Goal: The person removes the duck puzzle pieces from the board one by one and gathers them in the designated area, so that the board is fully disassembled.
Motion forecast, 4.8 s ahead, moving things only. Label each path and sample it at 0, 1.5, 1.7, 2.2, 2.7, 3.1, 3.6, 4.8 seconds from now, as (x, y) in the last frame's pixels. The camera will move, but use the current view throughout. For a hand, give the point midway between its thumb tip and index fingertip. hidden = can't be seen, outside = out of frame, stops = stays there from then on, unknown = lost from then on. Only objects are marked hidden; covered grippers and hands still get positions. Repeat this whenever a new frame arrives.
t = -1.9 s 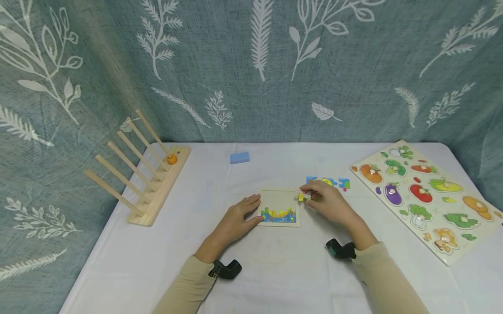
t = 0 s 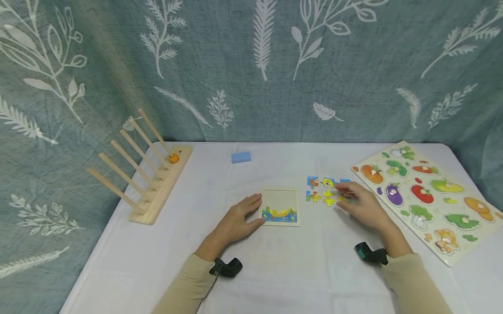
blue and green duck puzzle corner piece: (268, 215) (268, 215) (267, 214) (267, 214) (267, 214) (267, 213) (267, 214) (310, 211)
right hand: (322, 193) (257, 211) (258, 212) (257, 211) (257, 211) (256, 210) (255, 210) (299, 208)

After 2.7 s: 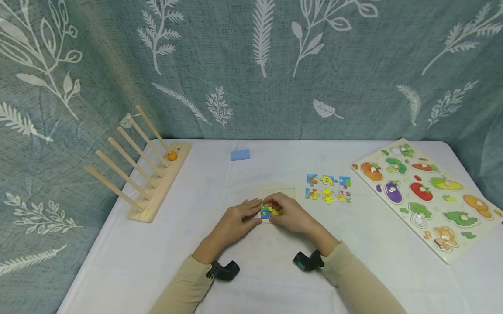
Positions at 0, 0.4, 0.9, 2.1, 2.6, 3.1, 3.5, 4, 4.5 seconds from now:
blue and green duck puzzle corner piece: (266, 212) (266, 211) (266, 212) (310, 209) stops
right hand: (256, 209) (255, 209) (254, 208) (298, 206) (300, 207) (298, 204) (291, 206) (272, 208) (265, 214)

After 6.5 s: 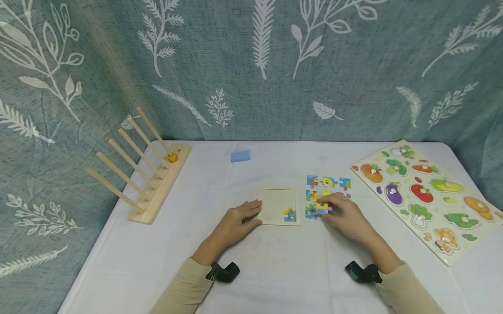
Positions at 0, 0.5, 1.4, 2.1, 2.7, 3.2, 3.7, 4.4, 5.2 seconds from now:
blue and yellow duck puzzle corner piece: (290, 215) (290, 215) (290, 215) (290, 215) (290, 214) (291, 215) (289, 214) (317, 202) hidden
right hand: (307, 206) (315, 211) (315, 208) (294, 207) (277, 210) (278, 213) (277, 212) (306, 200) unknown

